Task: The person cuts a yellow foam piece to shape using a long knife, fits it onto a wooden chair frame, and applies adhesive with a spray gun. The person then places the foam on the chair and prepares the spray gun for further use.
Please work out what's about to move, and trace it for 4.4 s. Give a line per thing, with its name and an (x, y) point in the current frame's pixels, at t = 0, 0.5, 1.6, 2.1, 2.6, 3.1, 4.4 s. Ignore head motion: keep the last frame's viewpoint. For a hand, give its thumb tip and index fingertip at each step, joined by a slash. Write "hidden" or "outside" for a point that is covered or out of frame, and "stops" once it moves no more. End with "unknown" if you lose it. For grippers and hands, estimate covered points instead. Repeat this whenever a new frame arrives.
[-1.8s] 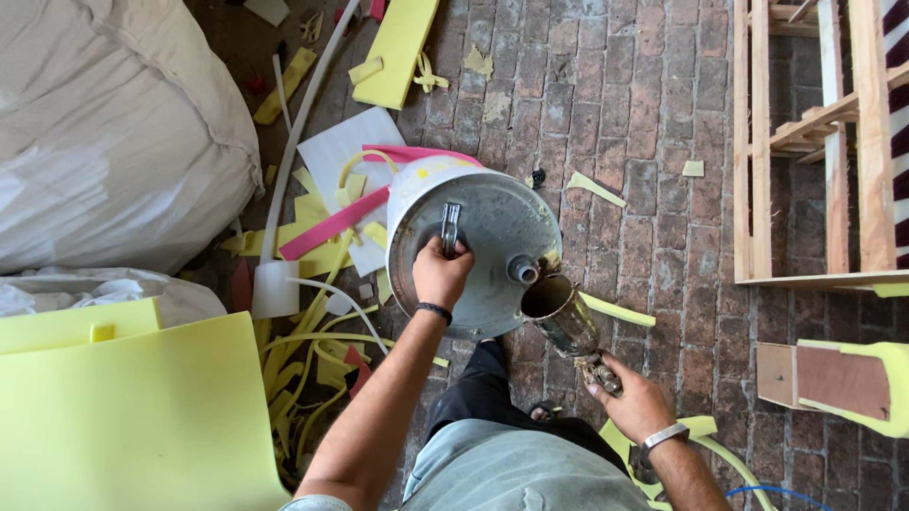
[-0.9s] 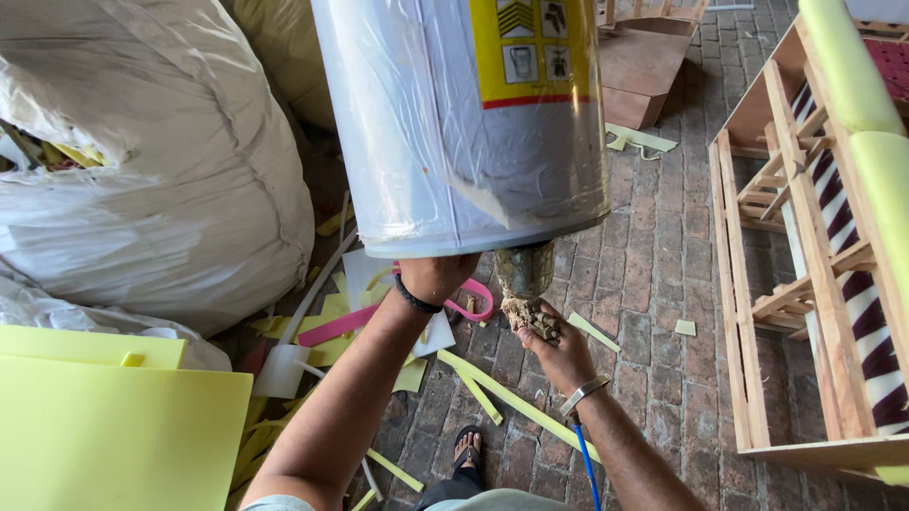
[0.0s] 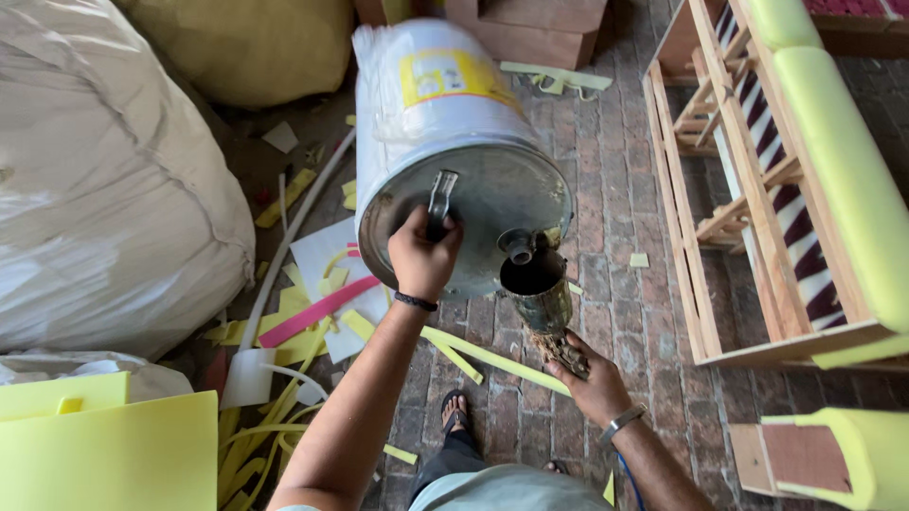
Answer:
large white metal adhesive can: (454, 163) (484, 311) (467, 329) (419, 340) (312, 391) (268, 429) (350, 428)
glue-crusted spray gun with metal cup: (545, 309) (563, 398) (563, 414) (519, 371) (407, 368) (383, 378) (498, 293)
left hand: (455, 224)/(442, 232) (477, 299)/(469, 305) (455, 310)/(453, 321) (408, 324)/(405, 334) (293, 383)/(293, 394) (251, 428)/(250, 438) (356, 432)/(353, 434)
right hand: (550, 366)/(565, 334) (575, 466)/(592, 439) (588, 479)/(599, 447) (548, 423)/(555, 388) (449, 399)/(440, 365) (431, 405)/(418, 370) (499, 326)/(512, 305)

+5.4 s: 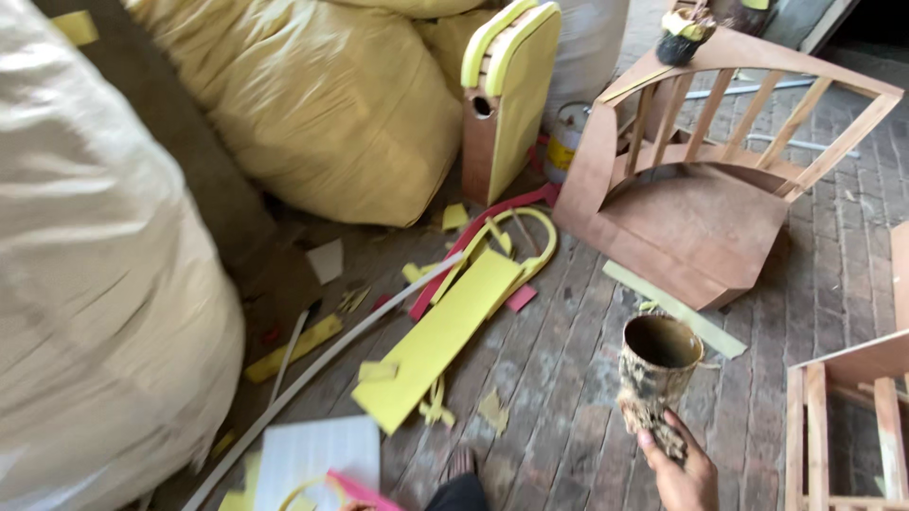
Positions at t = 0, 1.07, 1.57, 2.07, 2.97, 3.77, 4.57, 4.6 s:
large white metal adhesive can: (568, 142) (568, 142) (568, 142) (568, 159) (526, 168) (616, 234) (723, 217) (723, 220)
glue-crusted spray gun with metal cup: (656, 380) (658, 252) hidden hidden (670, 341) (655, 385) (699, 302) (697, 305)
left hand: (395, 483)/(394, 481) (519, 190)/(516, 195) (565, 160)/(565, 160) (577, 161)/(579, 161) (540, 166)/(533, 164) (610, 223)/(609, 228) (720, 212)/(711, 218) (721, 213)/(711, 219)
right hand: (643, 433)/(664, 412) (647, 259)/(665, 256) unknown

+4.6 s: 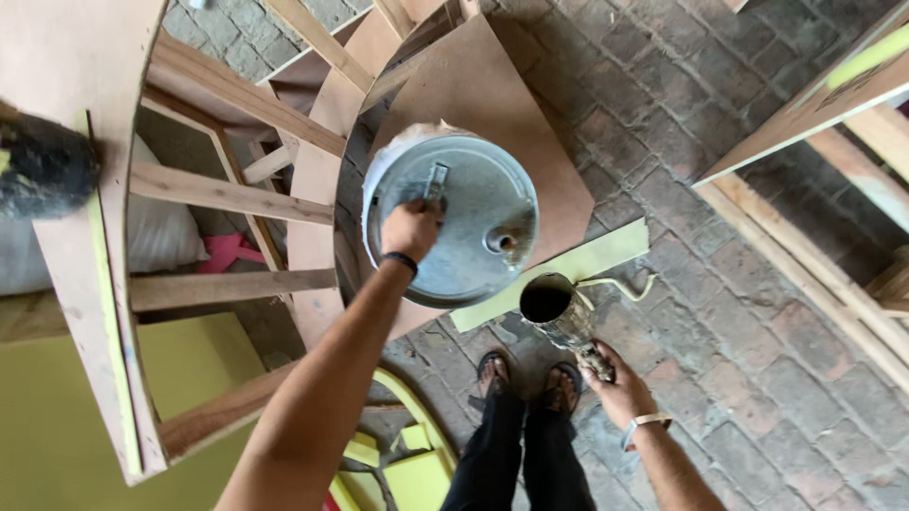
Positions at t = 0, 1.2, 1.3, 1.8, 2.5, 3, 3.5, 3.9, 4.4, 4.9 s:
large white metal adhesive can: (450, 216) (493, 262) (493, 268) (491, 266) (476, 274) (477, 282) (476, 278) (497, 284) (514, 294) (542, 391)
glue-crusted spray gun with metal cup: (564, 321) (594, 328) (591, 333) (579, 321) (571, 322) (564, 317) (571, 317) (566, 311) (576, 328) (640, 374)
left hand: (435, 206)/(437, 220) (554, 328)/(558, 325) (558, 334)/(562, 334) (560, 341)/(554, 334) (542, 343)/(540, 335) (542, 339)/(538, 333) (541, 338)/(538, 334) (544, 325)/(542, 325) (547, 334)/(545, 337) (500, 373)/(511, 389)
right hand: (585, 369)/(596, 339) (618, 370)/(622, 345) (614, 372)/(620, 349) (594, 358)/(599, 336) (581, 348)/(583, 323) (581, 348)/(584, 325) (585, 348)/(587, 324) (582, 342)/(586, 318) (597, 361)/(599, 335) (666, 421)/(661, 384)

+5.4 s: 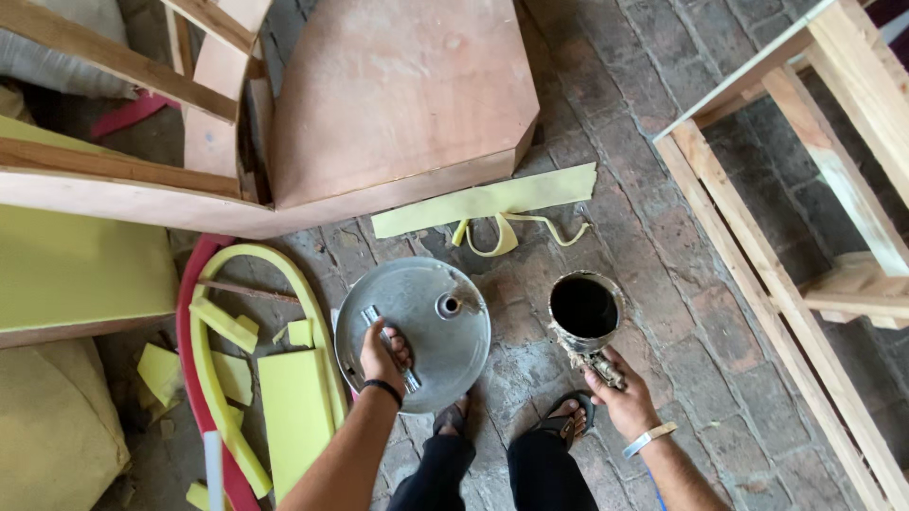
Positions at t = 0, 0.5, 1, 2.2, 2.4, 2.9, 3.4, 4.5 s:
large white metal adhesive can: (412, 335) (392, 353) (392, 353) hidden hidden hidden hidden hidden
glue-crusted spray gun with metal cup: (588, 324) (641, 371) outside hidden hidden hidden hidden hidden
left hand: (377, 320)/(386, 336) (322, 351)/(337, 347) (475, 491)/(485, 482) unknown
right hand: (588, 375)/(598, 344) (612, 421)/(622, 396) outside unknown

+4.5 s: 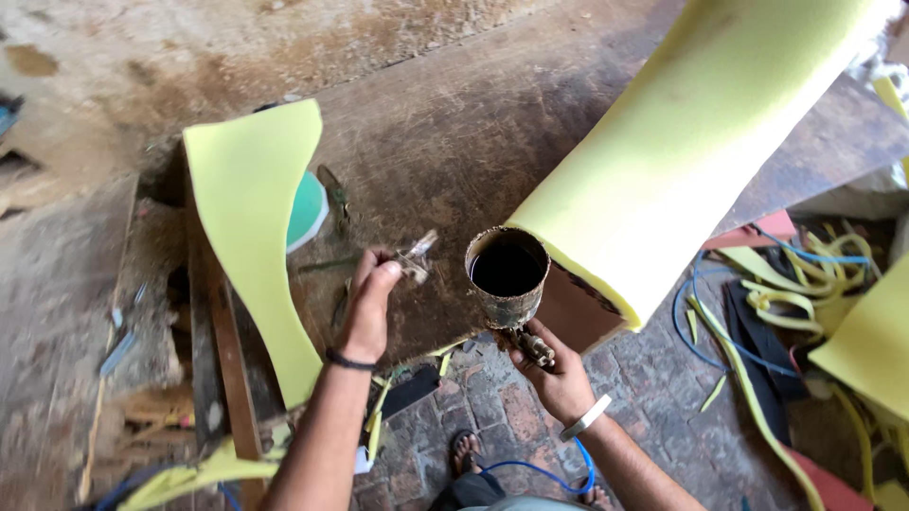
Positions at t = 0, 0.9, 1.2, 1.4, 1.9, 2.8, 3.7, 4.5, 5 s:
glue-crusted spray gun with metal cup: (511, 291) (555, 368) (548, 367) (548, 360) (559, 350) (524, 357) (533, 339) (880, 90) outside
round metal spray gun cup lid: (413, 257) (591, 365) (578, 358) (579, 351) (581, 338) hidden (546, 319) outside outside
blue spray gun air hose: (568, 483) outside outside outside outside hidden outside (777, 458) (702, 380)
left hand: (406, 267)/(402, 257) (641, 419)/(576, 325) (606, 412)/(569, 329) (577, 393)/(571, 325) (578, 372)/(576, 308) (620, 297)/(603, 223) (564, 375)/(547, 233) (764, 479)/(736, 468) (562, 362)/(547, 365)
right hand: (513, 355)/(523, 318) (577, 435)/(575, 385) (572, 433)/(567, 384) (572, 429)/(568, 379) (577, 416)/(579, 369) (543, 411)/(544, 361) (558, 420)/(554, 363) (778, 195)/(785, 169) (828, 158)/(832, 153)

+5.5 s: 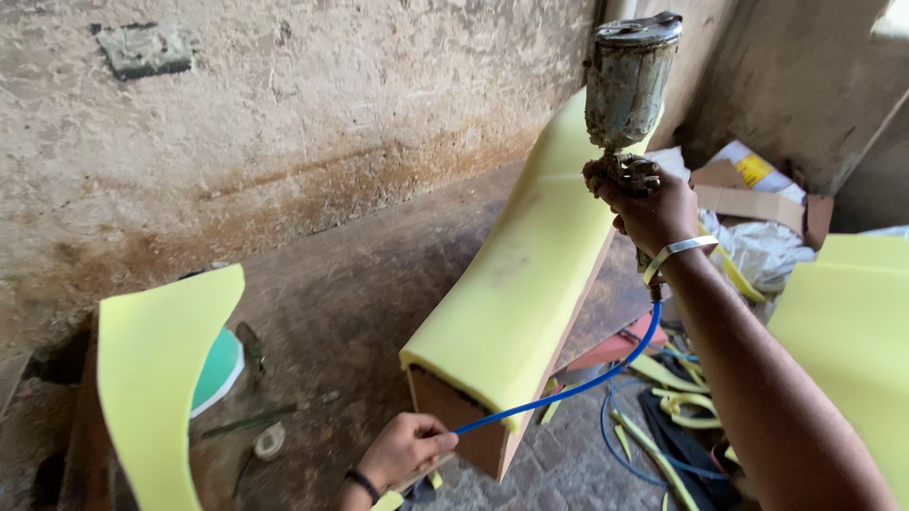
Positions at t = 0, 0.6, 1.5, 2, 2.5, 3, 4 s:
glue-crusted spray gun with metal cup: (626, 128) (743, 16) (734, 143) (666, 298) (565, 325) (477, 272) (534, 235)
round metal spray gun cup lid: (638, 28) outside (755, 67) (674, 221) (554, 244) (454, 194) (533, 163)
blue spray gun air hose: (568, 393) (636, 278) (666, 376) outside outside outside (469, 443)
left hand: (454, 438)/(449, 446) (508, 346)/(500, 350) (519, 369)/(508, 361) (473, 422)/(464, 416) (434, 453)/(421, 448) (386, 444)/(374, 441) (394, 353)/(386, 350)
right hand: (598, 183)/(606, 179) (696, 72)/(707, 75) (709, 202)/(709, 199) (654, 364)/(650, 351) (572, 410)/(564, 371) (487, 342)/(486, 317) (525, 301)/(530, 287)

